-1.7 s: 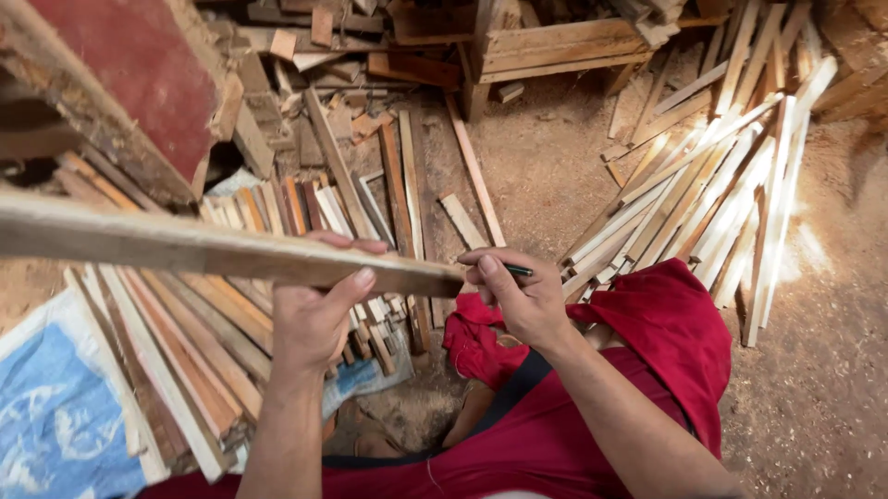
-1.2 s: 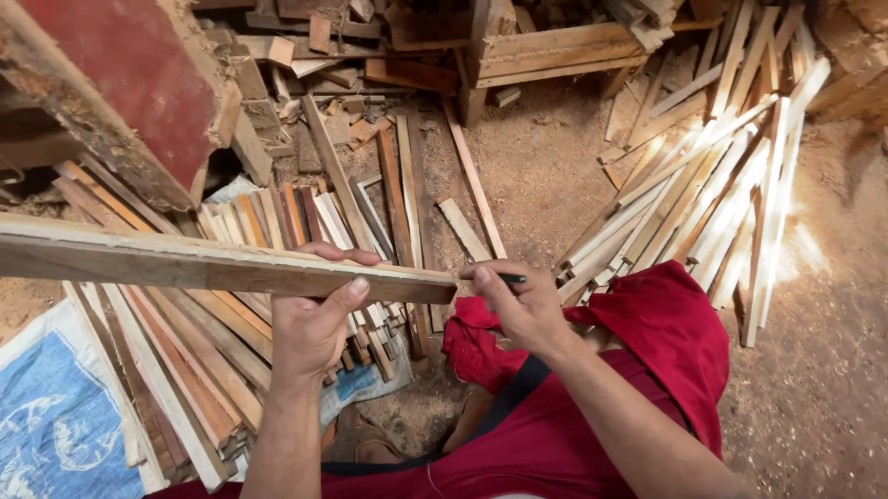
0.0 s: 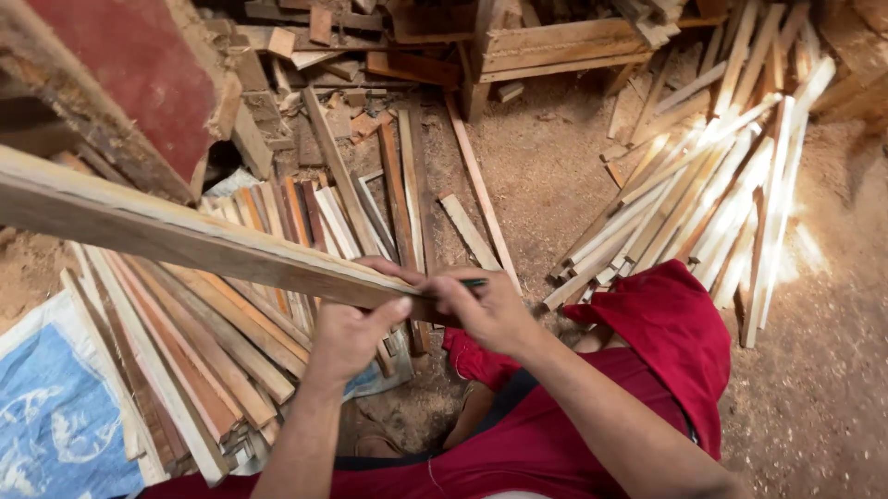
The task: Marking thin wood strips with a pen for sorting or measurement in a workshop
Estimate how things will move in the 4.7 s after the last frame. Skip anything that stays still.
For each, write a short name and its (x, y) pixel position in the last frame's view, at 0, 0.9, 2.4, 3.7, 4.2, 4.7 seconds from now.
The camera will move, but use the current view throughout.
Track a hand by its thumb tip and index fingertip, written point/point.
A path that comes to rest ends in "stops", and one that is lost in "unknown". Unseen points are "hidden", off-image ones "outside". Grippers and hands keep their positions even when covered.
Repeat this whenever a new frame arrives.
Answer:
dark green pen: (468, 284) (492, 276) (435, 251) (425, 261) (432, 273) (470, 292)
long grey-brown wooden straightedge: (229, 247) (253, 253) (356, 253) (319, 243) (274, 239) (194, 268)
pale thin wood strip: (229, 225) (257, 230) (348, 220) (315, 217) (278, 216) (197, 244)
left hand: (410, 308)/(394, 284) (402, 297)/(385, 266) (460, 317)/(459, 291) (440, 315)/(437, 300) (426, 313)/(427, 297) (365, 300)/(347, 272)
right hand: (437, 283)/(424, 290) (464, 262)/(443, 250) (409, 249)/(372, 224) (382, 262)/(362, 262) (391, 265)/(380, 284) (446, 291)/(438, 296)

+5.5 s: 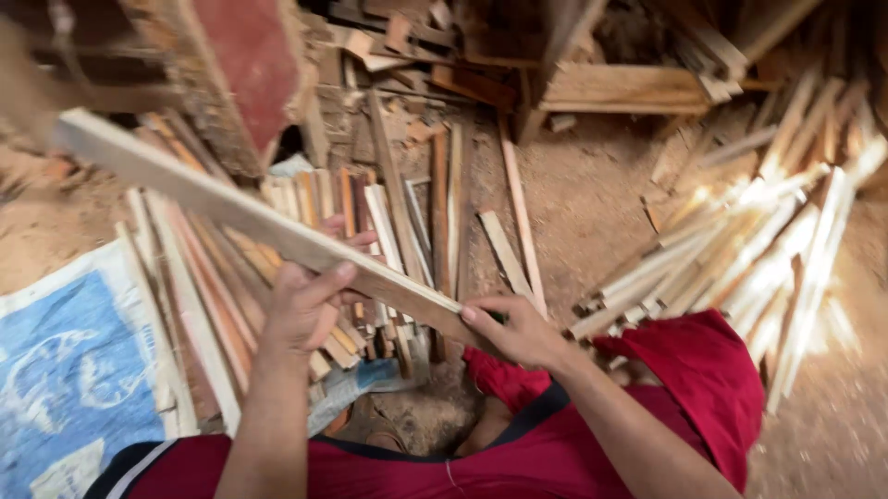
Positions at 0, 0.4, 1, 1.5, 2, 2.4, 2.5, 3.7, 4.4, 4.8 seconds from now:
dark green pen: (491, 316) (402, 309) (399, 350) (512, 252) (510, 264) (507, 275) (498, 287) (507, 308) (500, 309) (494, 312)
long grey-brown wooden straightedge: (277, 233) (203, 274) (289, 246) (417, 219) (431, 228) (415, 245) (424, 238) (440, 149) (346, 234) (325, 235)
pale thin wood strip: (284, 222) (270, 239) (232, 247) stops
pinkish thin wood strip: (522, 215) (522, 215) (522, 215) (522, 215) (518, 194) (495, 180) (476, 165) (291, 199) (335, 216) (308, 218)
left hand: (351, 268)/(339, 223) (239, 274)/(227, 261) (300, 254)/(309, 234) (425, 259)/(433, 249) (435, 255)/(444, 247) (433, 252)/(433, 245) (449, 246)/(448, 243) (467, 278)/(465, 260) (439, 278)/(438, 255) (416, 270)/(413, 249)
right hand: (465, 310)/(454, 306) (378, 306)/(374, 307) (367, 368)/(372, 332) (500, 248)/(504, 245) (518, 271)/(518, 271) (497, 264)/(486, 278) (484, 269)/(475, 290) (480, 298)/(481, 270) (491, 315)/(486, 292) (466, 322)/(481, 278)

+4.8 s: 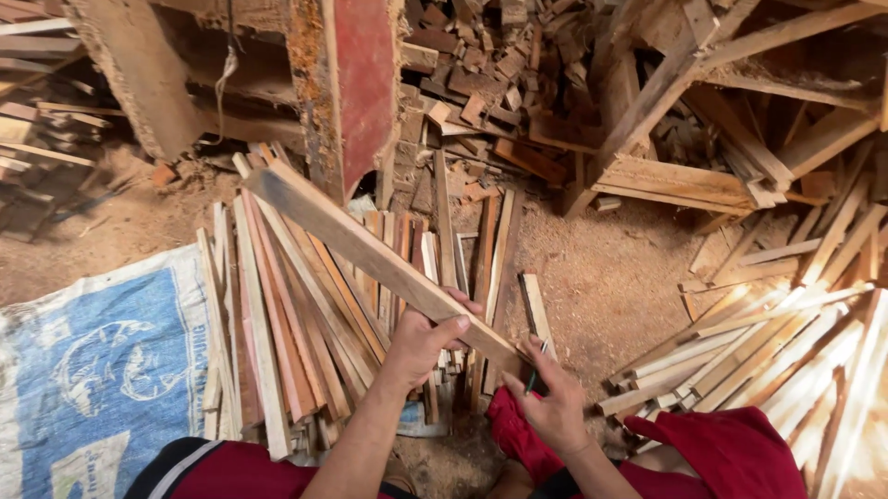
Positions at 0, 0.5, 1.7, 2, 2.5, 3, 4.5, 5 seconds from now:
dark green pen: (534, 374) (528, 349) (566, 337) (544, 334) (533, 330) (569, 337) (562, 362) (543, 378)
long grey-brown wooden straightedge: (391, 274) (360, 261) (359, 274) (368, 264) (384, 267) (368, 277) (369, 275) (364, 261)
pinkish thin wood strip: (395, 258) (413, 242) (410, 253) (424, 244) (456, 250) (439, 253) (433, 255) (409, 243)
left hand: (470, 320)/(469, 300) (480, 343)/(475, 317) (443, 307)/(432, 276) (472, 329)/(460, 286) (467, 336)/(462, 289) (477, 336)/(466, 305) (489, 355)/(477, 322) (459, 327)/(453, 299)
right hand: (505, 379)/(526, 339) (504, 336)/(484, 331) (573, 324)/(552, 322) (553, 325)/(530, 321) (545, 321)/(519, 322) (552, 325)/(533, 317) (544, 344)/(530, 332) (518, 376)/(520, 353)

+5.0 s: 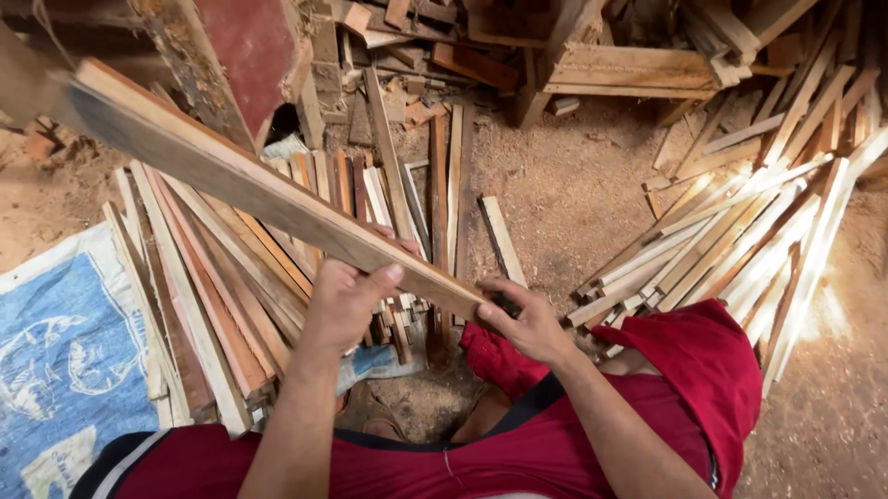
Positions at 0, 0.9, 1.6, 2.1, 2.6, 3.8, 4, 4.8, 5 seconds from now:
dark green pen: (505, 304) (477, 277) (488, 237) (478, 245) (471, 251) (371, 288) (362, 291) (638, 236) (670, 269)
long grey-brown wooden straightedge: (284, 212) (294, 228) (406, 248) (408, 249) (385, 240) (234, 279) (249, 264) (565, 263) (608, 266)
pinkish thin wood strip: (289, 189) (316, 198) (416, 209) (409, 200) (391, 200) (190, 233) (193, 203) hidden hidden
left hand: (402, 270)/(393, 239) (456, 296)/(458, 280) (480, 320)/(467, 334) (482, 324)/(489, 328) (480, 318)/(455, 339) (239, 265)/(223, 245) (258, 258)/(249, 237) (559, 310)/(560, 303) (593, 306)/(590, 300)
right hand: (479, 307)/(479, 283) (444, 270)/(422, 263) (460, 237)/(432, 208) (438, 236)/(412, 214) (437, 244)/(411, 226) (331, 282)/(328, 267) (345, 288)/(342, 273) (626, 224)/(648, 226) (644, 258)/(688, 264)

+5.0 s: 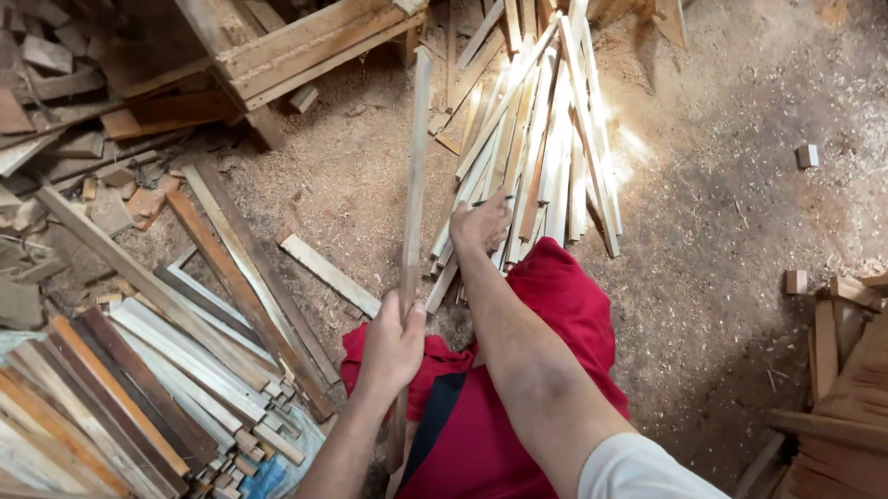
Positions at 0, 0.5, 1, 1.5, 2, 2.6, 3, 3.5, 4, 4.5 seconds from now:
dark green pen: (488, 201) hidden hidden hidden hidden hidden (483, 249) hidden hidden hidden
long grey-brown wooden straightedge: (412, 256) (420, 240) (381, 223) (239, 327) (252, 294) (393, 247) (405, 246) (405, 241) (345, 253) (235, 259)
small bunch of pale wood strips: (479, 194) (487, 185) (463, 170) (327, 336) (278, 292) (254, 273) stops
bunch of white and brown wood strips: hidden hidden hidden hidden hidden (482, 162) (482, 162) (487, 177) (473, 176) (486, 52)
left hand: (419, 306)/(419, 296) (428, 288)/(427, 279) (387, 266)/(385, 263) (261, 348)/(275, 341) (279, 322)/(277, 320) (402, 279)/(391, 273) (409, 278)/(403, 274) (409, 268)/(404, 265) (359, 278)/(355, 280) (278, 298)/(285, 296)
right hand: (462, 205)/(500, 188) (460, 219)/(492, 225) (405, 210)/(412, 229) (331, 388)/(340, 393) (300, 365)/(315, 350) (434, 234)/(484, 235) (440, 243)/(475, 249) (430, 246)/(465, 250) (408, 263)/(441, 262) (349, 262)/(382, 240)

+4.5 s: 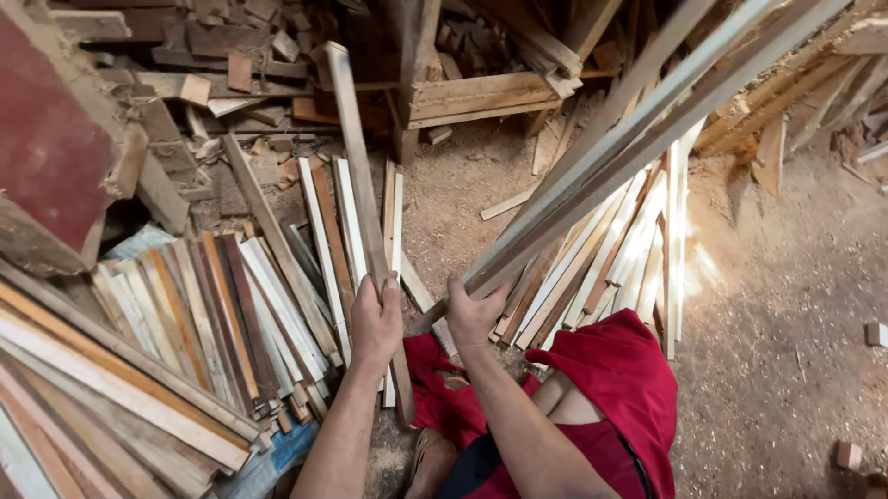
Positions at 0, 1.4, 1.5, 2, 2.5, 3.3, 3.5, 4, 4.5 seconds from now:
dark green pen: hidden (534, 309) (533, 312) hidden hidden hidden hidden (537, 328) (532, 323)
long grey-brown wooden straightedge: (372, 236) (480, 265) (480, 269) (460, 262) (385, 191) (343, 241) (424, 245) (465, 270) (483, 271)
bunch of white and brown wood strips: (624, 146) (342, 237) (342, 237) (342, 237) (342, 237) hidden hidden hidden hidden
bunch of brown wood strips: hidden (549, 238) (549, 238) (545, 241) (600, 147) (348, 250) stops
left hand: (393, 279)/(393, 281) (482, 311)/(471, 315) (481, 307)/(470, 312) (462, 299)/(450, 308) (408, 256)/(408, 259) (373, 294)/(360, 299) (441, 297)/(430, 301) (462, 308)/(454, 309) (483, 309)/(471, 308)
right hand: (446, 274)/(480, 265) (482, 291)/(532, 301) (482, 301)/(527, 307) (472, 292)/(486, 296) (469, 266)/(491, 253) (402, 296)/(423, 291) (484, 285)/(523, 286) (490, 300)/(526, 322) (480, 300)/(521, 317)

